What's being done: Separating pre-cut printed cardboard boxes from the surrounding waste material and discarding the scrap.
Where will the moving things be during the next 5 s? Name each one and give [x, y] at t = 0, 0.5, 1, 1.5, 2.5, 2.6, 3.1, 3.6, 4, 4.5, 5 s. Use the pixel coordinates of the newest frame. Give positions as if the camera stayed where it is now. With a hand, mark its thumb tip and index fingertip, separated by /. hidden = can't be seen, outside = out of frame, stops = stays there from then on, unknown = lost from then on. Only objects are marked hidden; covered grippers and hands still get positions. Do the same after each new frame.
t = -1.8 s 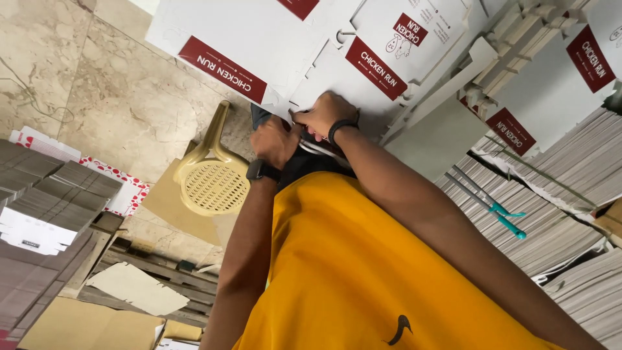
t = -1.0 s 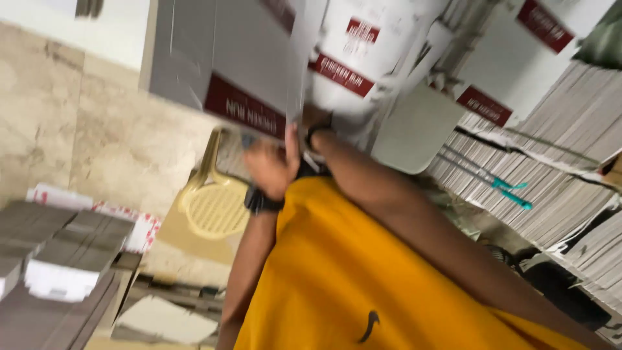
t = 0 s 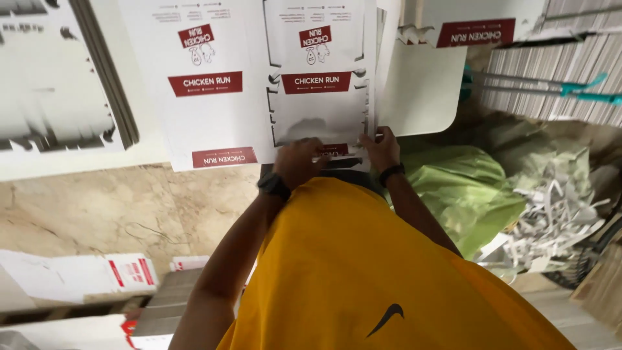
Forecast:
die-cut printed cardboard sheets with waste border: [262, 78] [265, 74] [262, 73] [251, 70] [273, 80] [273, 78] [270, 91] [256, 82] [262, 86] [269, 76] [264, 73]
bundle of Chicken Run box blanks: [316, 84] [322, 83] [322, 82] [419, 140] outside outside outside stops
left hand: [329, 160]/[322, 149] [353, 167]/[342, 133] [297, 133]/[303, 127] [285, 137]/[296, 126] [339, 172]/[333, 143] [337, 175]/[331, 145] [298, 183]/[290, 156] [287, 177]/[276, 149] [310, 185]/[300, 156] [367, 166]/[359, 140] [286, 156]/[274, 136]
right hand: [361, 135]/[374, 133] [381, 125]/[368, 133] [351, 137]/[354, 145] [471, 152]/[473, 167] outside/[515, 11] [523, 5]/[515, 25] [347, 125]/[364, 119] [357, 119]/[365, 104] [363, 111]/[372, 91] [369, 113]/[373, 90] [356, 119]/[372, 95]

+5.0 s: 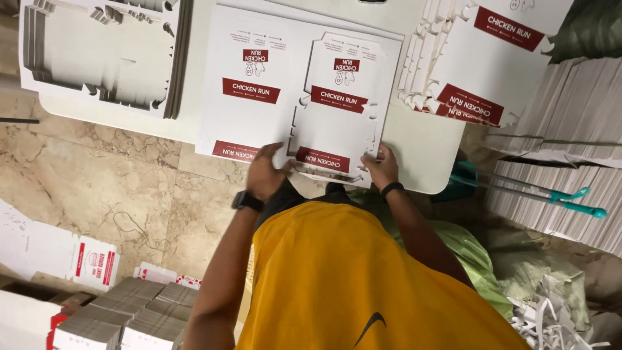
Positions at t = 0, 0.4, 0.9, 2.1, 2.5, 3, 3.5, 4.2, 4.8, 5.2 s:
die-cut printed cardboard sheets with waste border: [295, 94] [291, 89] [292, 94] [299, 88] [292, 77] [294, 77] [285, 64] [291, 71] [295, 76] [287, 69]
left hand: [290, 161]/[286, 143] [223, 130]/[217, 115] [234, 82]/[209, 67] [281, 71]/[249, 34] [283, 93]/[263, 44] [284, 97]/[266, 58] [278, 91]/[264, 52] [285, 72]/[265, 47] [290, 97]/[265, 50] [283, 95]/[264, 73]
right hand: [358, 156]/[377, 144] [354, 136]/[369, 124] [293, 79]/[313, 76] [280, 56]/[285, 62] [305, 27]/[283, 56] [302, 44]/[285, 65] [279, 42]/[267, 75] [298, 41]/[283, 69] [299, 37]/[283, 68] [268, 44]/[260, 73]

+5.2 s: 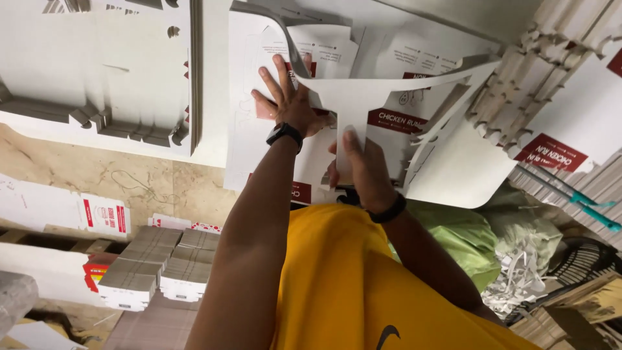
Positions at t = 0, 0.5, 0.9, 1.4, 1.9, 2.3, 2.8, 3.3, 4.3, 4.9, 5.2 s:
die-cut printed cardboard sheets with waste border: [350, 117] [338, 124] [341, 131] [336, 133] [347, 131] [344, 128] [351, 124] [343, 130] [333, 112] stops
left hand: [332, 125]/[303, 87] [322, 165]/[323, 104] [325, 163]/[322, 110] [265, 53]/[242, 25] [261, 64]/[246, 56] [257, 68]/[241, 61] [262, 95]/[254, 93] [240, 67]/[258, 75] [232, 71]/[242, 110] [225, 166]/[226, 187] [249, 204]/[246, 211]
right hand: [349, 129]/[330, 152] [344, 90]/[331, 105] [326, 164]/[316, 170] [336, 132]/[324, 133] [357, 81]/[366, 80] [256, 88]/[265, 109] [260, 87]/[270, 103] [262, 102]/[266, 118] [242, 123]/[258, 135] [257, 128]/[274, 136] [247, 120]/[267, 130]

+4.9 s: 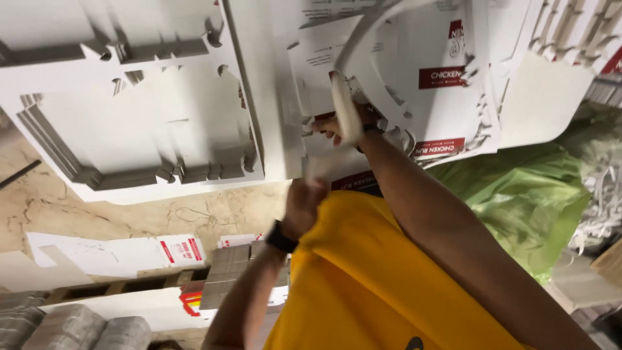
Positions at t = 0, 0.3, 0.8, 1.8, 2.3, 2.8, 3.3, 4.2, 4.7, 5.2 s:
die-cut printed cardboard sheets with waste border: [394, 92] [402, 92] [409, 98] [407, 97] [406, 104] [406, 111] [404, 104] [410, 112] stops
left hand: [317, 177]/[320, 196] [353, 206]/[347, 213] [316, 134]/[296, 136] [315, 162]/[303, 162] [319, 173]/[304, 177] [328, 182]/[313, 179] [333, 178]/[320, 180] [359, 180]/[355, 181] [364, 191]/[355, 195] [362, 187]/[354, 193]
right hand: [320, 131]/[335, 133] [313, 127]/[329, 130] [329, 134]/[339, 145] [325, 175]/[340, 181] [320, 181]/[338, 184] [329, 200]/[345, 198] [328, 181]/[335, 180] [367, 179]/[343, 141] [372, 171]/[339, 141] [369, 173]/[338, 140]

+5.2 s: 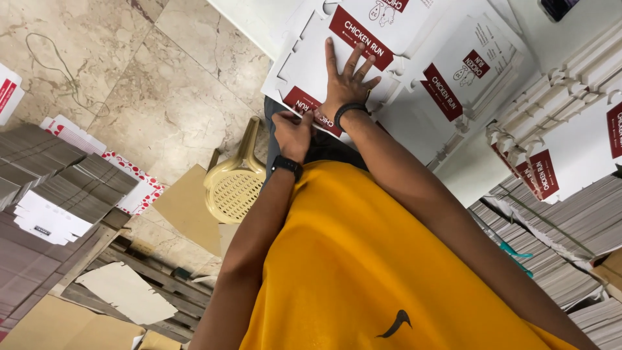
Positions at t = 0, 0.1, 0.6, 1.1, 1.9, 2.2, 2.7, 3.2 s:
left hand: [308, 113]/[293, 118] [313, 112]/[297, 120] [333, 122]/[328, 127] [328, 125]/[327, 132] [287, 98]/[277, 103] [287, 105]/[284, 106] [280, 93]/[274, 94] [280, 80]/[267, 98]
right hand: [321, 112]/[331, 43] [318, 117]/[331, 46] [333, 126]/[332, 59] [340, 114]/[328, 58] [278, 91]/[295, 105] [279, 92]/[296, 107] [286, 85]/[297, 99] [288, 91]/[295, 104]

